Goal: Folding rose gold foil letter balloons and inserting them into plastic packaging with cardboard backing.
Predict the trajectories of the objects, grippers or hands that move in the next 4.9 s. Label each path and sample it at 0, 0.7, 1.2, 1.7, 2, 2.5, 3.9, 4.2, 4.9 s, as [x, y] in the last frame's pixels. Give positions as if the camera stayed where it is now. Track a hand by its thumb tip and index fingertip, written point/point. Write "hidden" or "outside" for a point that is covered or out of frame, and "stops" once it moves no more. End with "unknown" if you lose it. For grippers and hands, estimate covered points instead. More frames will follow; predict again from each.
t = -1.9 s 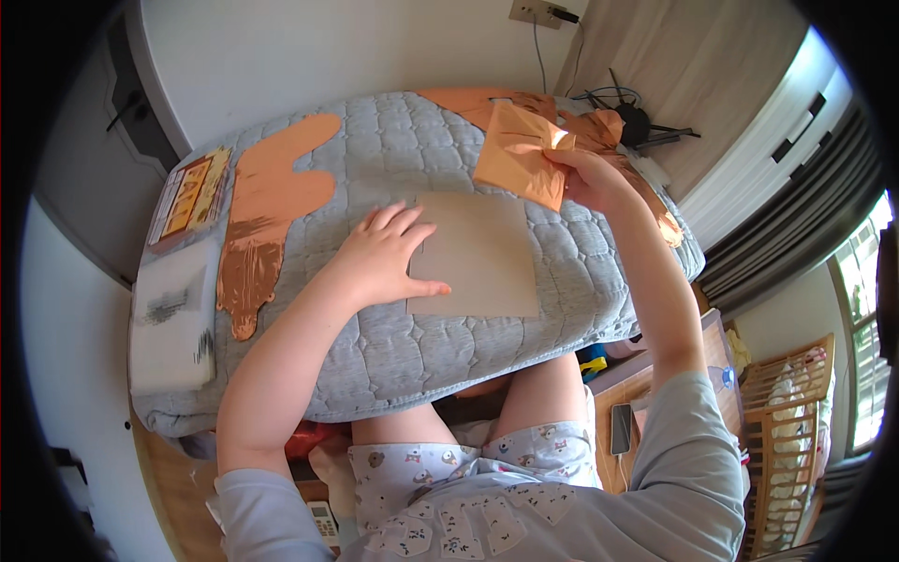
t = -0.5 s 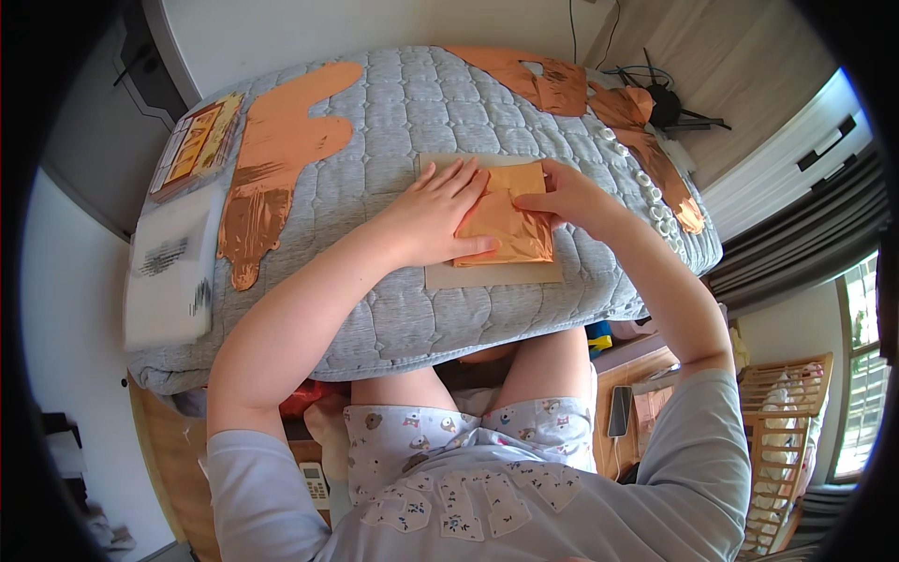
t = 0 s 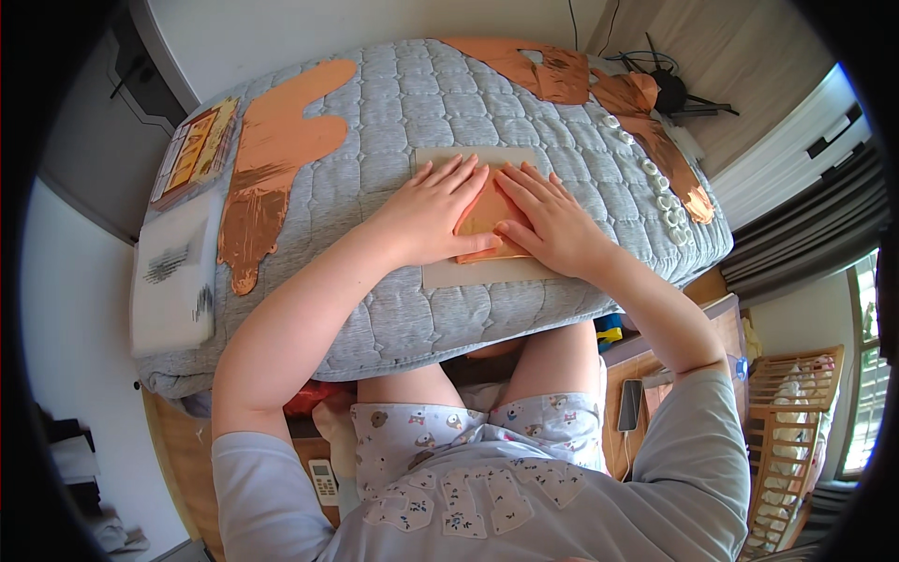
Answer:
left hand: [492, 245]/[480, 168] [477, 267]/[496, 196] [478, 279]/[494, 202] [479, 268]/[481, 189] [441, 163]/[440, 149] [447, 173]/[440, 171] [455, 165]/[443, 168] stops
right hand: [502, 227]/[504, 175] [538, 272]/[508, 173] [546, 266]/[516, 164] [468, 249]/[475, 171] [461, 261]/[461, 186] [459, 264]/[464, 184] [469, 257]/[468, 181] stops

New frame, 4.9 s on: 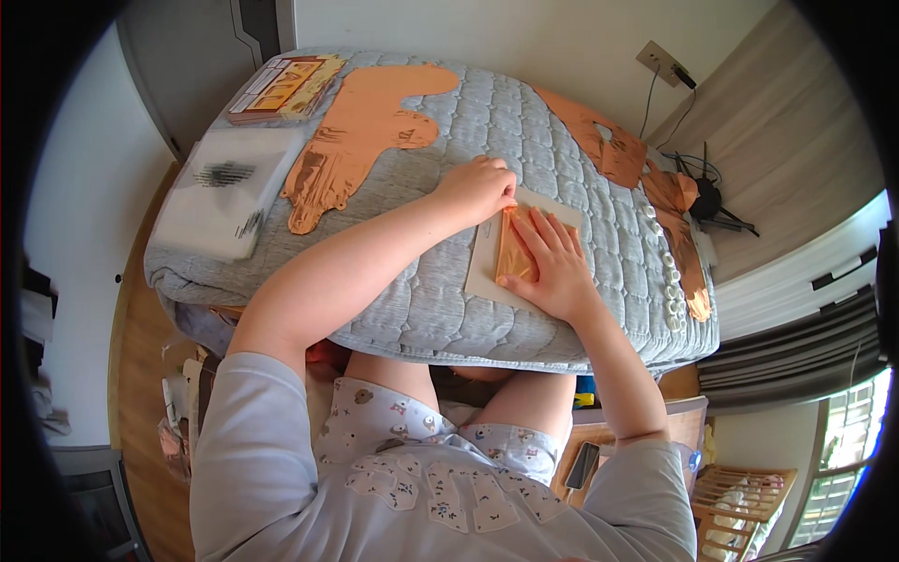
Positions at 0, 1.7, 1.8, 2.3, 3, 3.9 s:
folded rose gold foil balloon: [537, 250] [527, 241] [527, 241] [527, 241] [553, 254] [552, 231]
cardboard backing sheet: [525, 250] [525, 250] [525, 250] [525, 250] [556, 257] [553, 232]
clear plastic packaging bag: [223, 190] [235, 187] [234, 188] [366, 274] [418, 266] [402, 250]
left hand: [510, 200]/[502, 195] [217, 193]/[213, 190] [216, 193]/[212, 191] [363, 266]/[369, 236] [443, 285]/[446, 244] [471, 253]/[464, 212]

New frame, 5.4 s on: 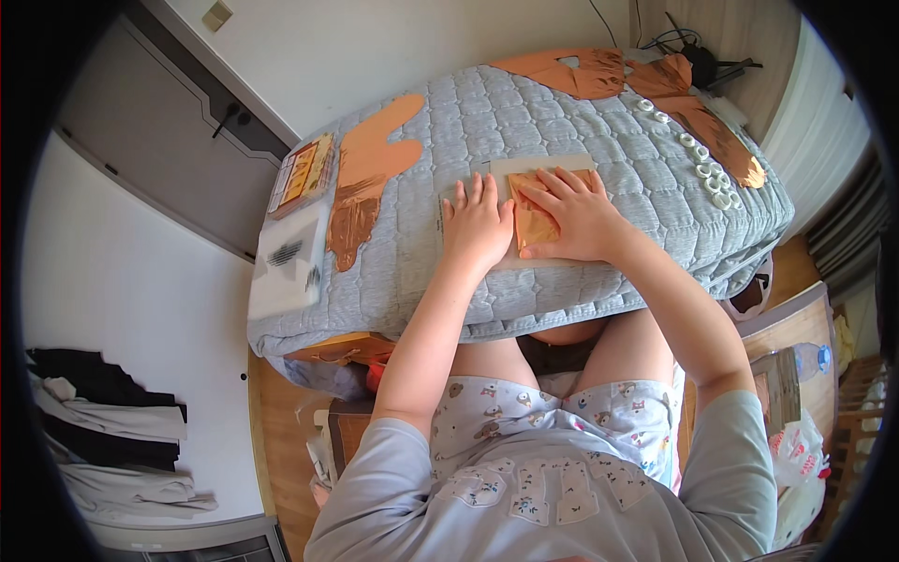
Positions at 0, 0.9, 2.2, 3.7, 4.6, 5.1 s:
folded rose gold foil balloon: hidden [526, 197] [493, 203] [474, 210] [453, 221] [497, 212]
cardboard backing sheet: hidden [520, 201] [494, 210] [478, 217] [457, 227] [492, 215]
clear plastic packaging bag: [461, 229] [461, 215] [464, 222] hidden [459, 227] [495, 215]
left hand: [507, 203]/[484, 176] [493, 191]/[480, 169] [493, 199]/[483, 166] unknown

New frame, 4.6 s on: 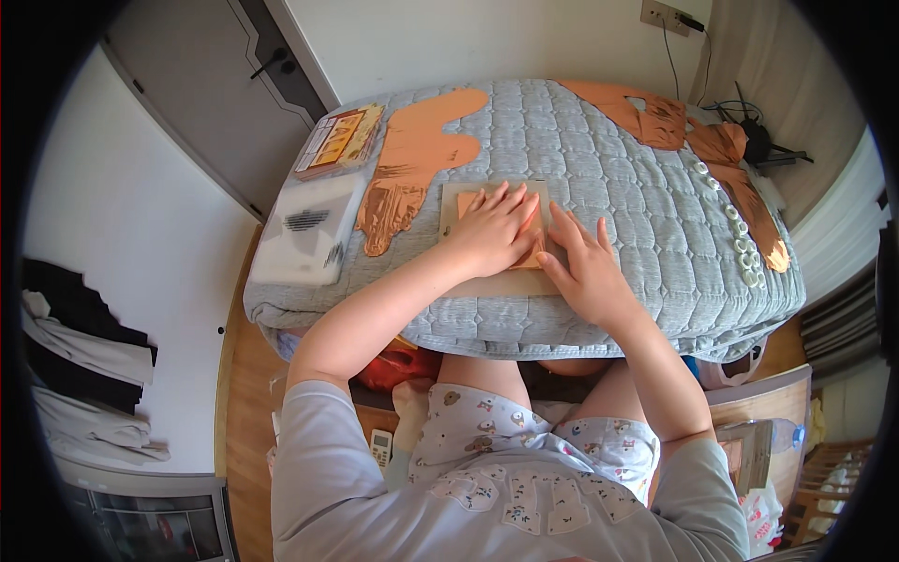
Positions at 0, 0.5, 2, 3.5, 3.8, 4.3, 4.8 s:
folded rose gold foil balloon: [497, 230] [546, 234] [550, 228] [558, 235] stops
cardboard backing sheet: [499, 237] [541, 235] [542, 226] [553, 238] stops
clear plastic packaging bag: [503, 239] [543, 237] [545, 228] [554, 241] stops
left hand: [537, 237]/[531, 194] [550, 252]/[584, 244] [581, 239]/[582, 188] [586, 255]/[607, 220] [586, 253]/[606, 220] [584, 251]/[598, 230] [589, 253]/[610, 230]
right hand: [544, 256]/[558, 205] [654, 244]/[663, 207] [660, 271]/[665, 269] [602, 294]/[613, 270] [584, 305]/[588, 290] [583, 307]/[585, 296] [590, 306]/[590, 302]

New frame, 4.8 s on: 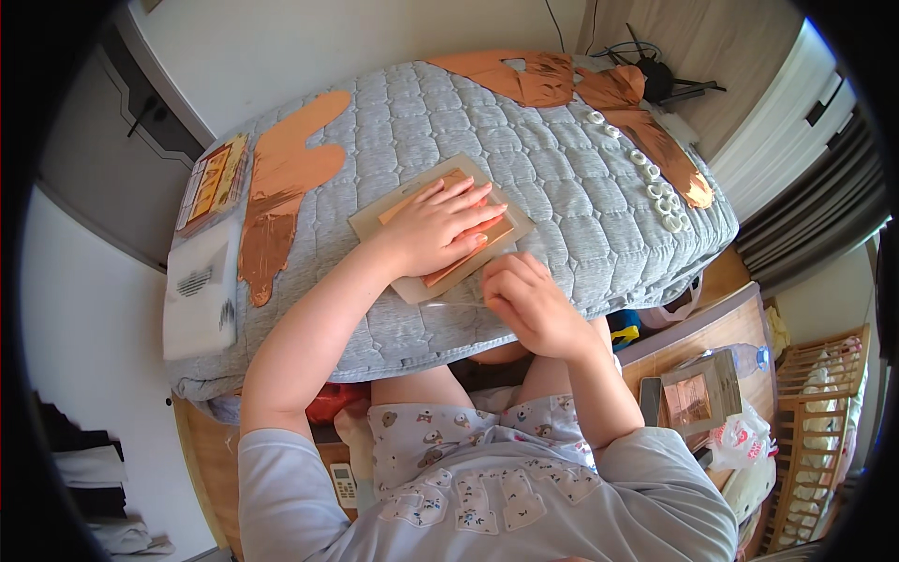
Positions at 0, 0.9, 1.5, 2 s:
folded rose gold foil balloon: [445, 226] [465, 262] [472, 294] [476, 292]
cardboard backing sheet: [441, 229] [462, 263] [466, 293] [470, 289]
clear plastic packaging bag: [444, 232] [463, 266] [467, 296] [471, 293]
thin white plastic straw: hidden [529, 276] [542, 297] [543, 299]
thin adhesive liner strip: [458, 303] [550, 359] [566, 387] hidden
left hand: [481, 239]/[500, 208] [484, 303]/[527, 244] [440, 389]/[435, 357] [422, 373]/[421, 359]
right hand: [492, 300]/[491, 296] [537, 322]/[537, 303] [550, 340]/[556, 340] [551, 340]/[560, 339]

